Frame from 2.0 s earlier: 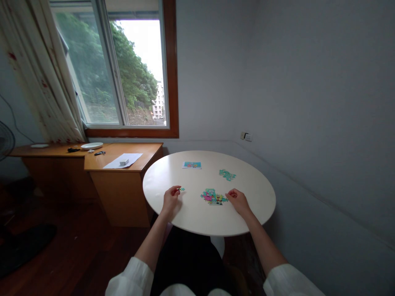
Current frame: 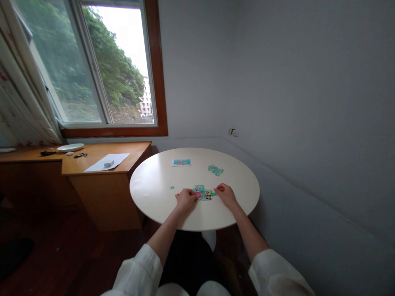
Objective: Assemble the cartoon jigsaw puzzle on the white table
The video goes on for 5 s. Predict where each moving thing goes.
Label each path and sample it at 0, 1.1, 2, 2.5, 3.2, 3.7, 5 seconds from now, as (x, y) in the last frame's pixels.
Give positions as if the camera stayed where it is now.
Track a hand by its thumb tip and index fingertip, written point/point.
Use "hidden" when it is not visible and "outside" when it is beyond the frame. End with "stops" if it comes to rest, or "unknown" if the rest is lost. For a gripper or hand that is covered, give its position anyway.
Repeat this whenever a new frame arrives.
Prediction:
partly assembled cartoon jigsaw puzzle: (204, 193) (204, 193) (204, 193) (204, 193) (204, 193) (203, 193) (190, 187)
multicolored jigsaw piece: (197, 196) (197, 197) (199, 198) (199, 198) (199, 198) (200, 197) (186, 191)
left hand: (199, 195)/(197, 197) (198, 196)/(196, 196) (199, 199)/(202, 195) (171, 190)/(173, 186) (171, 191)/(173, 190) (174, 193)/(176, 192) (176, 192)/(175, 191)
right hand: (215, 189)/(217, 191) (208, 195)/(207, 191) (208, 194)/(207, 191) (206, 200)/(205, 189) (206, 200)/(205, 189) (211, 199)/(207, 185) (195, 193)/(197, 179)

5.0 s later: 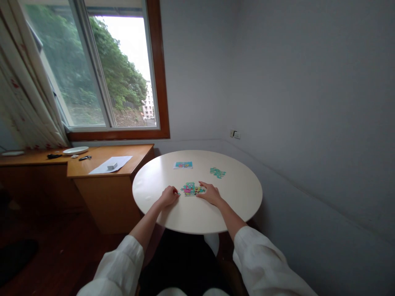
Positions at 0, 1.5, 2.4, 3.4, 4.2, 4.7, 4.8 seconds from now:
left hand: (178, 194)/(177, 194) (192, 180)/(194, 181) (194, 175)/(194, 174) (190, 180)/(192, 178) stops
right hand: (197, 195)/(199, 182) (191, 175)/(192, 180) (203, 169)/(204, 169) (196, 179)/(196, 181) stops

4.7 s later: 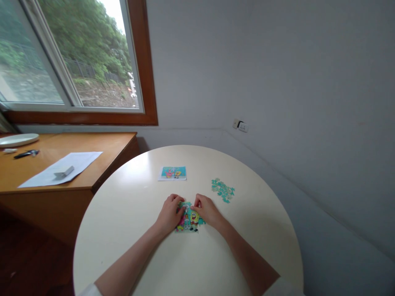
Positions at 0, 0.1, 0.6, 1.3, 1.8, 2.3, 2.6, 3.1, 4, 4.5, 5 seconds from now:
partly assembled cartoon jigsaw puzzle: (189, 220) (189, 220) (189, 220) (189, 220) (189, 219) (191, 232) stops
bunch of loose teal jigsaw pieces: (223, 191) (223, 191) (223, 191) (222, 189) (220, 188) (220, 191) (218, 192) (213, 194) (212, 195) (210, 195) (215, 191)
right hand: (192, 208)/(196, 208) (193, 209)/(196, 208) (193, 209)/(196, 206) (214, 193)/(215, 185) (214, 192)/(216, 183) (200, 199)/(194, 196) (205, 195)/(208, 186) (214, 184)/(212, 180) (214, 182)/(214, 181) (211, 183)/(209, 182) (209, 190)/(210, 188)

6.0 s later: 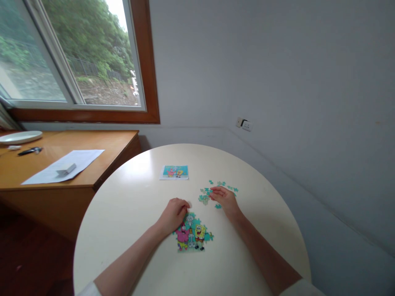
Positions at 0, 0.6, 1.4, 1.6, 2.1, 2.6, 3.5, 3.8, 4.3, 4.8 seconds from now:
turquoise jigsaw piece: hidden (196, 203) (195, 207) (194, 208) (194, 212) (195, 214) (195, 213) (195, 212) (196, 212) (202, 216)
left hand: (183, 209)/(191, 210) (193, 213)/(195, 202) (194, 214)/(194, 207) (193, 214)/(193, 207) (195, 217)/(192, 212) (197, 219)/(195, 212) (196, 219)/(193, 212) (196, 219)/(194, 212) (194, 216)/(194, 213) (192, 215)/(193, 219)
right hand: (210, 193)/(211, 190) (196, 204)/(195, 199) (195, 208)/(193, 204) (194, 207)/(195, 203) (194, 210)/(193, 208) (194, 211)/(195, 209) (196, 212)/(196, 208) (196, 211)/(196, 208) (196, 212)/(197, 209) (201, 214)/(204, 212)

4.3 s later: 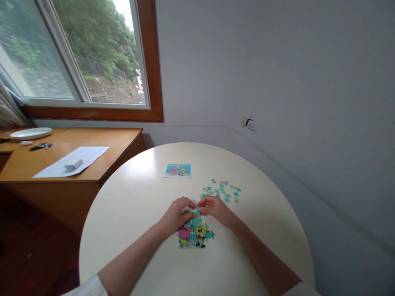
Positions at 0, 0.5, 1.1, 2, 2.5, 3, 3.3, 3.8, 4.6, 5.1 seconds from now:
turquoise jigsaw piece: (197, 210) (203, 214) (203, 219) (205, 218) (208, 225) stops
left hand: (195, 214)/(195, 211) (193, 213)/(195, 217) (194, 219)/(194, 219) (194, 218)/(195, 220) (194, 218)/(194, 221) (194, 218)/(194, 221) (195, 218)/(194, 221) (195, 218)/(194, 220) (199, 228)/(200, 223) (200, 226)/(205, 230)
right hand: (197, 210)/(199, 207) (203, 212)/(206, 210) (201, 219)/(206, 216) (203, 216)/(202, 212) (210, 228)/(208, 226) (209, 228)/(209, 226) (210, 227)/(210, 222) (209, 227)/(212, 222) (211, 228)/(207, 226) (211, 227)/(208, 224)

